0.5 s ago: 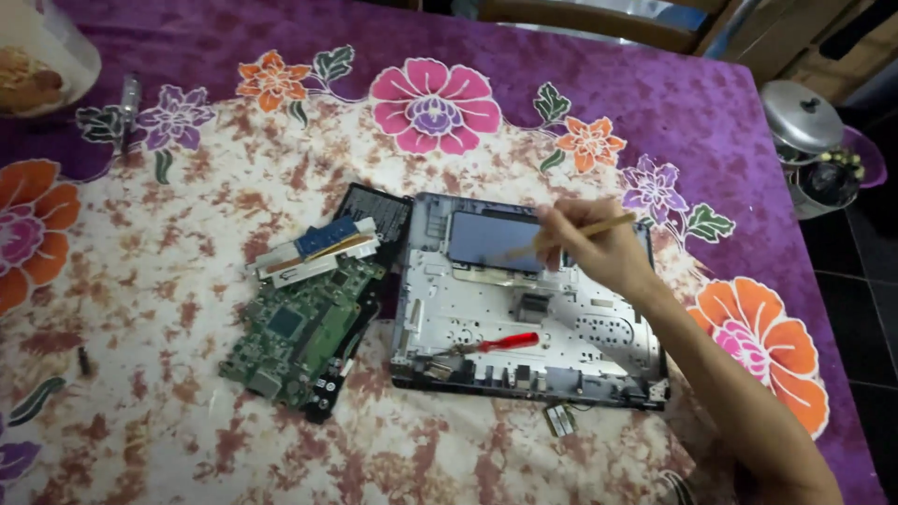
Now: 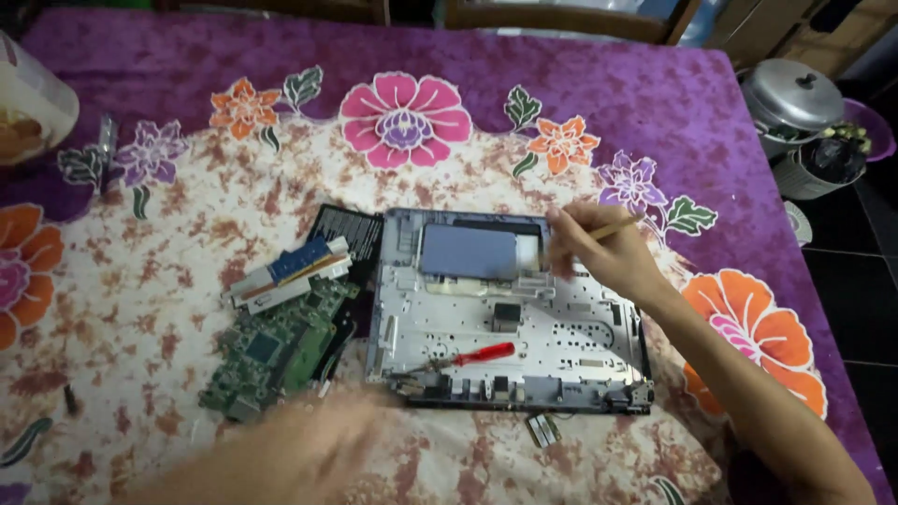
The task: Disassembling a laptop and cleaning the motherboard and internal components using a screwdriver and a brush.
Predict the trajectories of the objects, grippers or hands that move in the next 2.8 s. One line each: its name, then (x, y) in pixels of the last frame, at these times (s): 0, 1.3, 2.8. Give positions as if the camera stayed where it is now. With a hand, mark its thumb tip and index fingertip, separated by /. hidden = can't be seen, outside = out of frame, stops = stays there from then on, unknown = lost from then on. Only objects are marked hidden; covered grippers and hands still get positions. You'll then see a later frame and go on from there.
wooden-handled brush: (586, 237) (638, 218) (310, 342)
blue laptop touchpad with metal bracket: (469, 255) (470, 255) (337, 213)
left hand: (366, 450)/(393, 454) (475, 290)/(497, 222) (314, 252)/(300, 283)
right hand: (549, 215)/(546, 258) (601, 185)/(589, 224) (382, 348)/(368, 346)

